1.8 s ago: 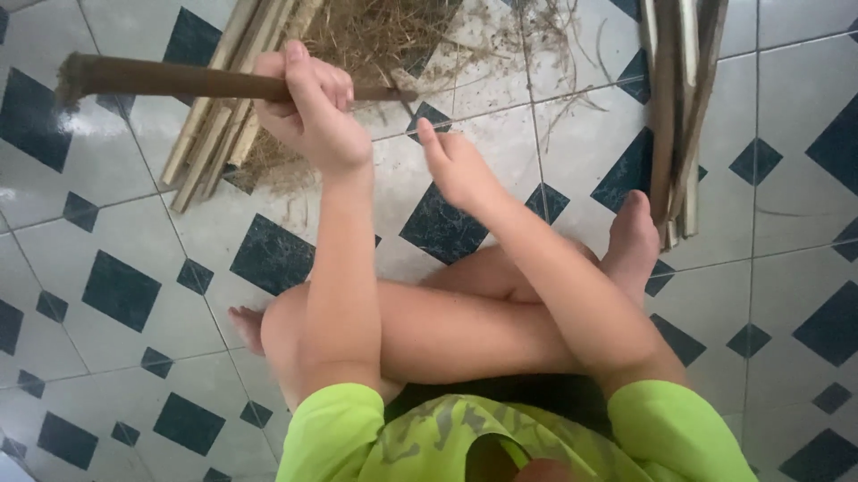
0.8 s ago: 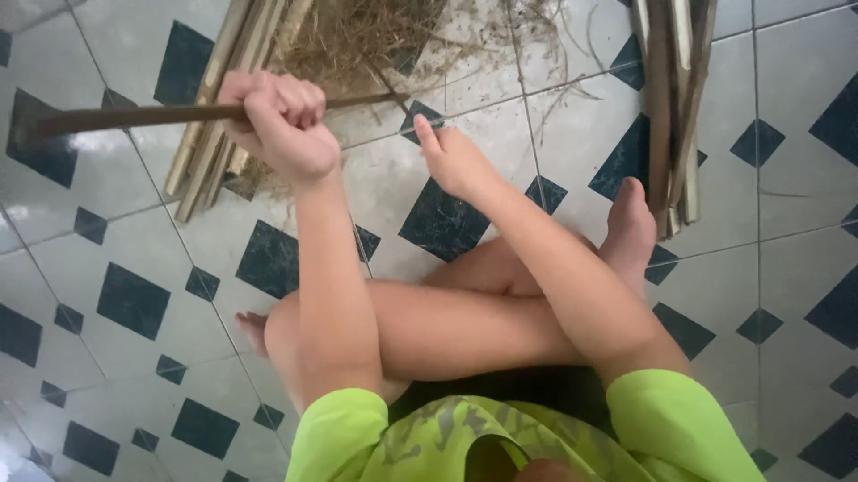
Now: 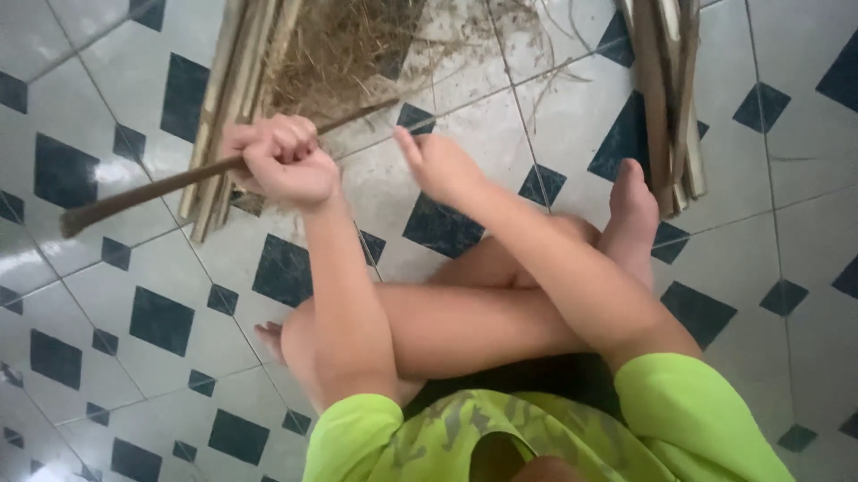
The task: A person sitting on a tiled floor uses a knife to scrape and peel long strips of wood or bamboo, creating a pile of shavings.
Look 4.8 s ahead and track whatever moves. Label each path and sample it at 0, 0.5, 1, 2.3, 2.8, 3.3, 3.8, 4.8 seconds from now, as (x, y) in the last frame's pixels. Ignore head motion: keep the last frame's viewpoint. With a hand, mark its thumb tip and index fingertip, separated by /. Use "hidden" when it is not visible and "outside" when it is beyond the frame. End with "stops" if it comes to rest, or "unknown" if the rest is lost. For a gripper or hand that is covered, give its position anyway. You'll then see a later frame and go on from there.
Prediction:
brown split bamboo strip: (244, 159) (248, 162) (249, 165) (243, 162) (451, 52) (615, 68) (602, 70) (582, 61)
black-handled knife: (386, 129) (376, 133) (378, 134) (430, 111) (515, 58) (645, 39) (627, 37) (610, 34)
left hand: (265, 132)/(257, 148) (260, 134)/(259, 147) (262, 136)/(258, 154) (240, 119)/(249, 139) (413, 116)/(371, 58) (443, 243)/(473, 233) (486, 209)/(512, 184) (423, 187)/(443, 164)
right hand: (404, 130)/(415, 164) (388, 142)/(405, 187) (391, 142)/(411, 184) (411, 136)/(420, 127) (500, 109)/(532, 76) (617, 24)/(620, 26) (598, 23)/(600, 28) (575, 37)/(579, 31)

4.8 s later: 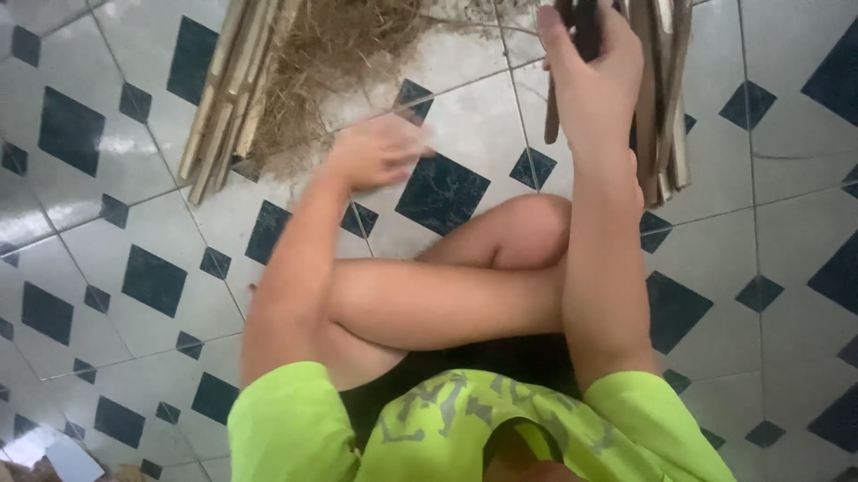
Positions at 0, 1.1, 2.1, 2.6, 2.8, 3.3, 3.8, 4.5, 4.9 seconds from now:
brown split bamboo strip: (558, 47) (504, 54) (498, 69) (487, 66) (490, 66) (489, 59) (439, 63) (320, 75) (302, 129)
black-handled knife: (585, 21) (524, 41) (520, 36) (506, 42) (506, 40) (509, 35) (453, 56) (391, 121) (404, 131)
pile of bamboo shavings: (331, 56) (331, 73) (318, 90) (321, 84) (318, 82) (318, 71) (350, 44) (360, 34) (360, 34)
left hand: (406, 170)/(427, 149) (380, 116)/(370, 150) (380, 121)/(364, 81) (411, 103)/(409, 56) (421, 118)/(397, 65) (360, 116)/(344, 78) (301, 137)/(291, 74) (285, 112)/(300, 91) (208, 123)/(217, 101)
right hand: (550, 21)/(556, 17) (494, 57)/(499, 62) (488, 42)/(495, 54) (477, 59)/(483, 61) (481, 50)/(486, 58) (478, 48)/(481, 58) (439, 84)/(447, 99) (412, 159)/(422, 158) (430, 161)/(452, 143)

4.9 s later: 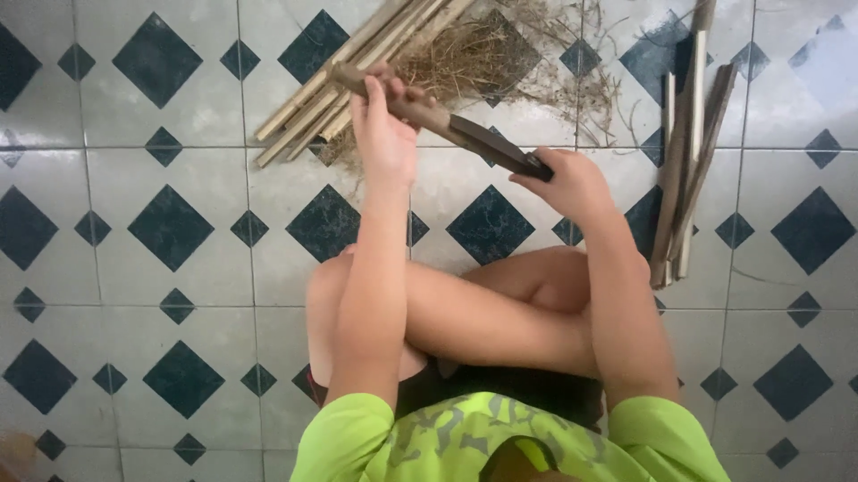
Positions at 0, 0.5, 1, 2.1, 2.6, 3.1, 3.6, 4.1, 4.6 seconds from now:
brown split bamboo strip: (432, 116) (414, 133) (433, 132) (424, 116) (432, 115) (423, 115) (424, 116) (423, 116) (432, 116)
black-handled knife: (501, 149) (531, 150) (485, 171) (484, 129) (483, 129) (466, 137) (479, 138) (458, 134) (481, 133)
left hand: (368, 81)/(384, 66) (379, 97)/(401, 101) (400, 95)/(415, 125) (384, 75)/(384, 128) (383, 75)/(386, 130) (353, 65)/(368, 123) (354, 68)/(375, 125) (365, 68)/(378, 126) (374, 70)/(387, 124)
right hand: (517, 180)/(537, 171) (541, 192)/(555, 178) (501, 208)/(507, 183) (495, 152)/(502, 167) (500, 143)/(493, 165) (485, 152)/(494, 194) (501, 153)/(505, 193) (484, 152)/(484, 192) (501, 141)/(500, 183)

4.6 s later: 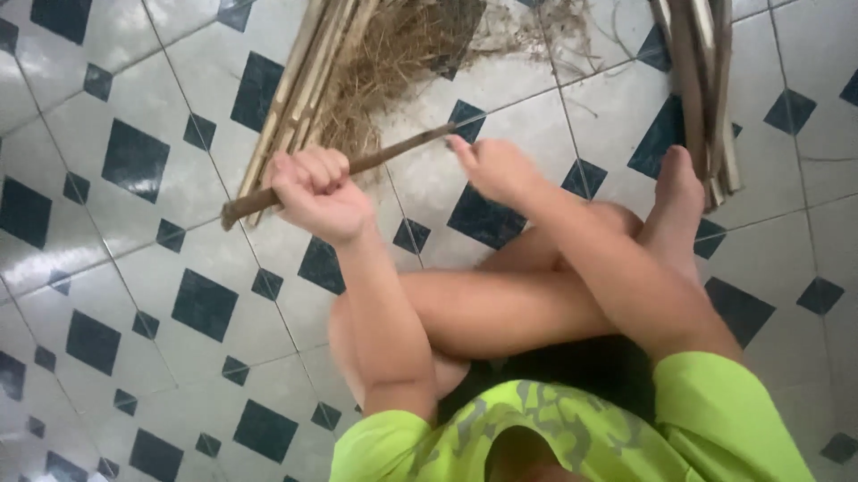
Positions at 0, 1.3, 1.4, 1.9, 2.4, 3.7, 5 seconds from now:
brown split bamboo strip: (346, 169) (326, 162) (322, 163) (325, 157) (331, 164) (340, 163) (342, 160)
black-handled knife: (436, 137) (446, 129) (445, 130) (425, 141) (413, 145) (450, 137) (417, 139)
left hand: (264, 154)/(304, 195) (225, 162)/(281, 188) (215, 187)/(275, 190) (246, 176)/(275, 157) (235, 181)/(282, 168) (244, 176)/(299, 170) (244, 181)/(298, 170)
right hand: (457, 138)/(476, 179) (470, 137)/(487, 175) (473, 135)/(492, 172) (449, 149)/(459, 188) (441, 155)/(451, 178) (473, 144)/(488, 175) (441, 151)/(466, 184)

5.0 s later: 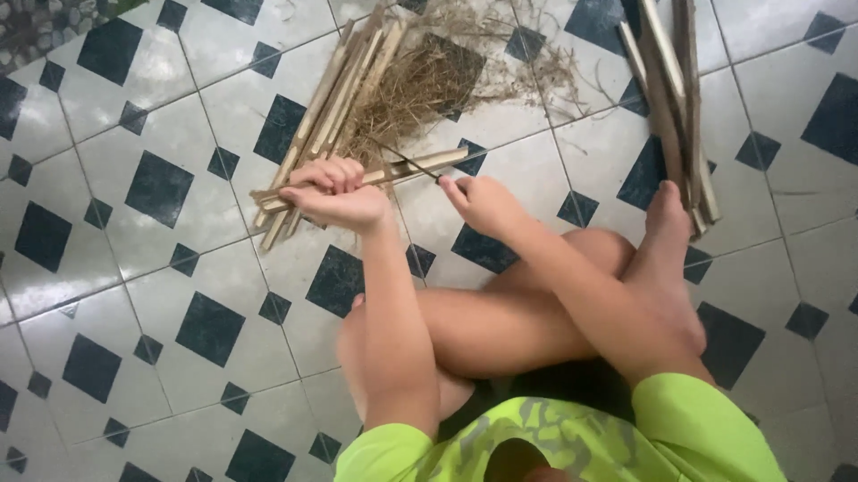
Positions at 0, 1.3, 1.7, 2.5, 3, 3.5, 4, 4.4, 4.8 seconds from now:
brown split bamboo strip: (362, 178) (382, 183) (374, 182) (363, 184) (362, 180) (364, 182) (367, 182) (365, 178) (360, 185)
black-handled knife: (424, 170) (446, 172) (436, 170) (469, 170) (444, 160) (438, 171) (450, 174) (446, 170) (438, 170)
left hand: (277, 191)/(324, 185) (301, 192)/(348, 195) (292, 188)/(334, 195) (287, 187)/(332, 190) (288, 184)/(335, 189) (290, 183)/(330, 188) (291, 184)/(338, 185) (288, 182)/(331, 180) (286, 189)/(327, 187)
right hand: (444, 181)/(465, 211) (465, 180)/(473, 206) (458, 187)/(471, 203) (479, 178)/(498, 195) (462, 181)/(478, 198) (454, 184)/(465, 199) (464, 187)/(478, 215) (463, 187)/(475, 206) (460, 183)/(472, 205)

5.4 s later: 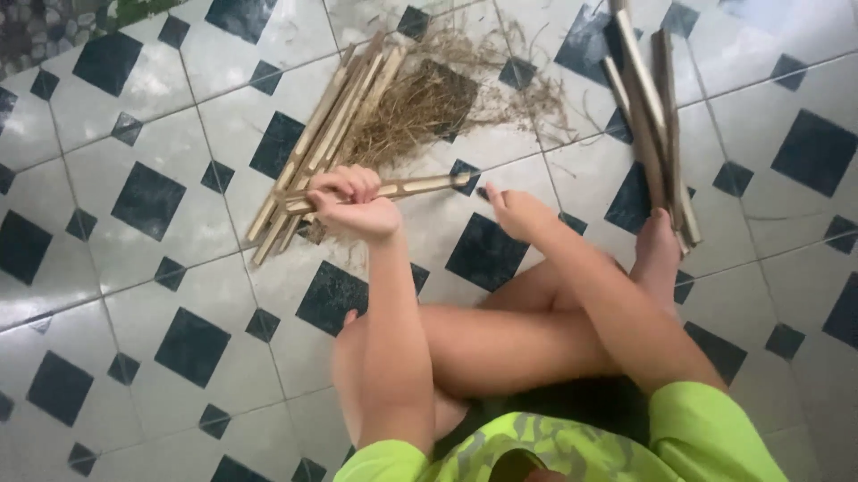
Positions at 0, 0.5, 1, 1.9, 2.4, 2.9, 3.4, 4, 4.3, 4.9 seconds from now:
brown split bamboo strip: (377, 191) (382, 189) (390, 192) (374, 191) (382, 184) (390, 188) (388, 182) (383, 183) (381, 186) (380, 167)
black-handled knife: (469, 183) (449, 187) (449, 181) (501, 189) (461, 167) (453, 185) (474, 164) (473, 169) (492, 135) (454, 149)
left hand: (301, 190)/(343, 193) (309, 177)/(342, 193) (326, 172)/(357, 202) (302, 165)/(338, 199) (327, 158)/(351, 190) (341, 161)/(360, 194) (317, 159)/(350, 196) (308, 162)/(344, 189) (283, 204)/(347, 187) (349, 163)/(369, 158)
right hand: (490, 186)/(501, 213) (484, 191)/(488, 220) (489, 184)/(492, 221) (533, 206)/(543, 215) (488, 176)/(499, 203) (475, 192)/(485, 224) (488, 173)/(493, 202) (484, 181)/(494, 205) (524, 153)/(524, 202) (483, 165)/(492, 202)

